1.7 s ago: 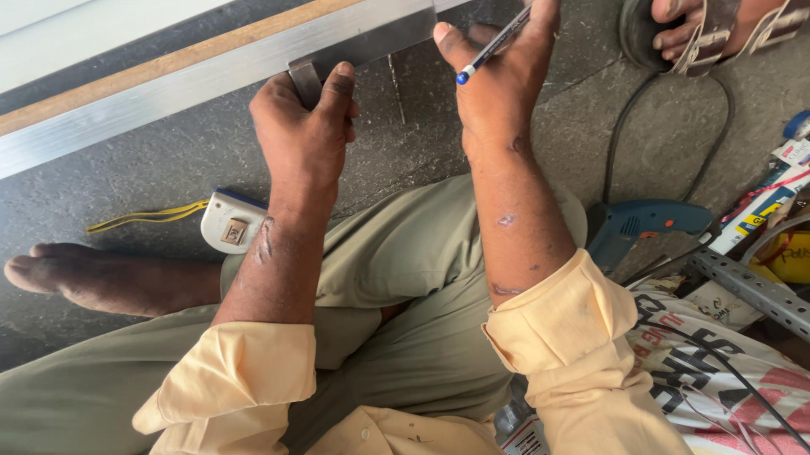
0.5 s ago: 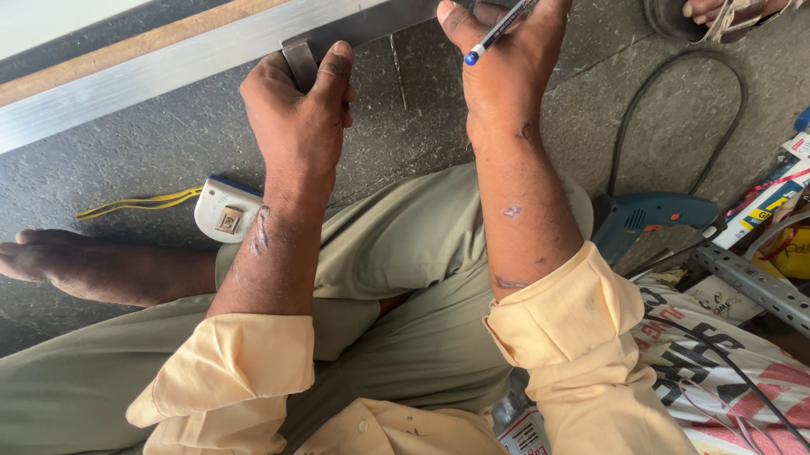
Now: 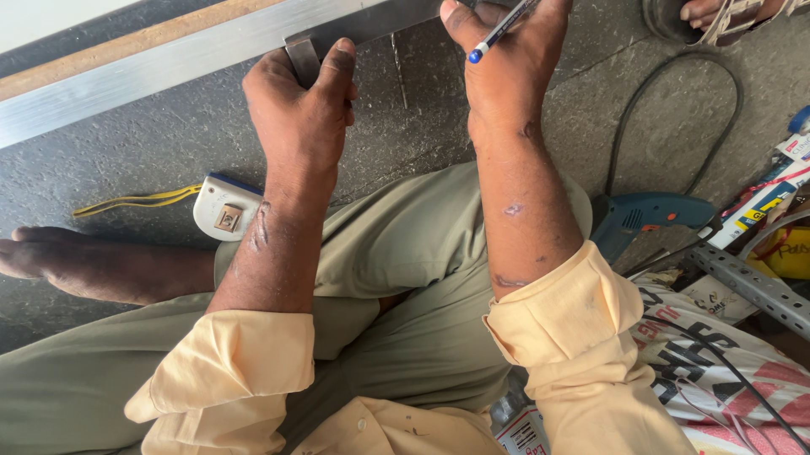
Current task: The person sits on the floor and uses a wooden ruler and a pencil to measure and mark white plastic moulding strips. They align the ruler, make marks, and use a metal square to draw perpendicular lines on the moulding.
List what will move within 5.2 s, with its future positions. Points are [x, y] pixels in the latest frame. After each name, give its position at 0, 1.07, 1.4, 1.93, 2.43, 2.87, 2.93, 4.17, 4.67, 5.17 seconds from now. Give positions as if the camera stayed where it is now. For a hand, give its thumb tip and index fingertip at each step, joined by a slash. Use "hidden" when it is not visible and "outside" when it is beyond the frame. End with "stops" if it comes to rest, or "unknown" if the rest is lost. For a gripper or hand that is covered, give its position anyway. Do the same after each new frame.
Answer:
metal try square: [357, 25] [280, 35] [284, 31] [287, 35] [288, 37] [285, 44] [283, 45] [286, 48] [210, 55] [209, 44]
blue and white pencil: [504, 25] [504, 24] [539, 52] [488, 10] outside [424, 33] [416, 35] [417, 7] outside [385, 14]
aluminium strip with wooden batten: [215, 40] [160, 50] [160, 50] [160, 50] [160, 50] [160, 50] [160, 50] [160, 50] [125, 43] [143, 41]
left hand: [346, 44]/[342, 77] [252, 48]/[258, 83] [258, 45]/[264, 80] [261, 47]/[265, 81] [261, 50]/[265, 85] [266, 53]/[270, 80] [267, 53]/[270, 80] [270, 57]/[276, 83] [186, 68]/[194, 99] [175, 60]/[181, 79]
right hand: [454, 15]/outside outside outside outside outside/[425, 9] [338, 26]/[332, 15] [335, 31]/[329, 17] [346, 30]/[341, 18] outside [354, 13]/outside

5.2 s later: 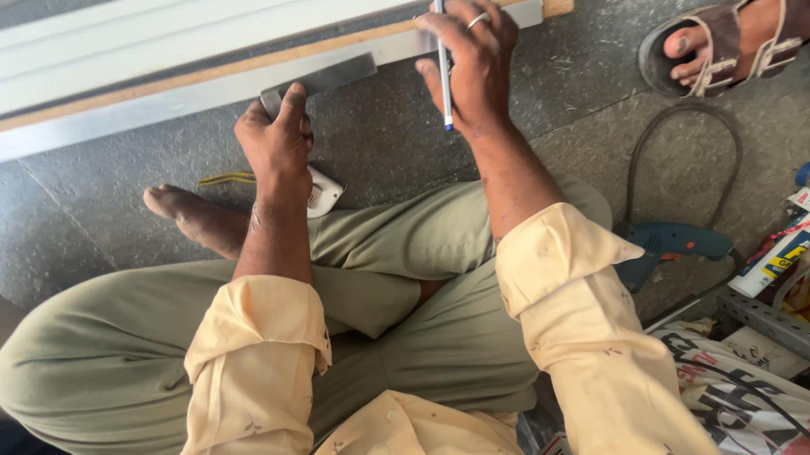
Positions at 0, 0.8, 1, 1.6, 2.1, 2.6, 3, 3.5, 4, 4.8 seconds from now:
blue and white pencil: [443, 63] [444, 47] [442, 48] [444, 47] [444, 43] [457, 7] [436, 24] [406, 43] stops
aluminium strip with wooden batten: [278, 76] [271, 69] [266, 70] [244, 71] [72, 113] stops
left hand: [296, 89]/[296, 102] [306, 82]/[305, 104] [307, 80]/[306, 104] [305, 82]/[305, 108] [305, 89]/[305, 106] [308, 89]/[310, 108] stops
right hand: [420, 64]/[425, 21] [422, 56]/[422, 24] [421, 54]/[422, 24] [422, 60]/[425, 22] [386, 39]/[377, 2] [418, 5]/[412, 1] [390, 35]/[389, 33] [356, 64]/[359, 58] [353, 66]/[356, 59] [358, 49]/[363, 44]

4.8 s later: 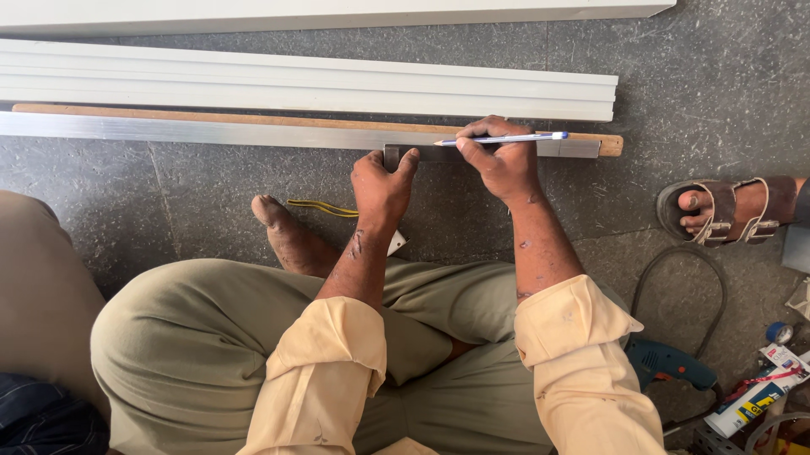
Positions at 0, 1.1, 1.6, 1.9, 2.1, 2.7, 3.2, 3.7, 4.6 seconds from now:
metal try square: [427, 154] [342, 159] [421, 154] [448, 152] [454, 150] stops
blue and white pencil: [501, 139] [537, 181] [557, 143] [557, 137] [554, 138] [553, 139] [552, 141] [552, 144] [585, 138]
aluminium strip with wooden batten: [311, 133] [227, 141] [358, 124] [410, 130] [424, 134] [429, 134] [424, 135] stops
left hand: [414, 152]/[405, 166] [332, 149]/[321, 157] [401, 147]/[399, 165] [426, 151]/[425, 169] [429, 150]/[429, 167] [428, 146]/[428, 161] [429, 148]/[427, 162] stops
right hand: [464, 134]/[466, 132] [482, 171]/[488, 147] [533, 143]/[541, 116] [533, 151]/[546, 121] [531, 152]/[544, 123] [527, 153]/[541, 122] [527, 153]/[541, 124] [529, 155]/[542, 125] [545, 144]/[563, 102]

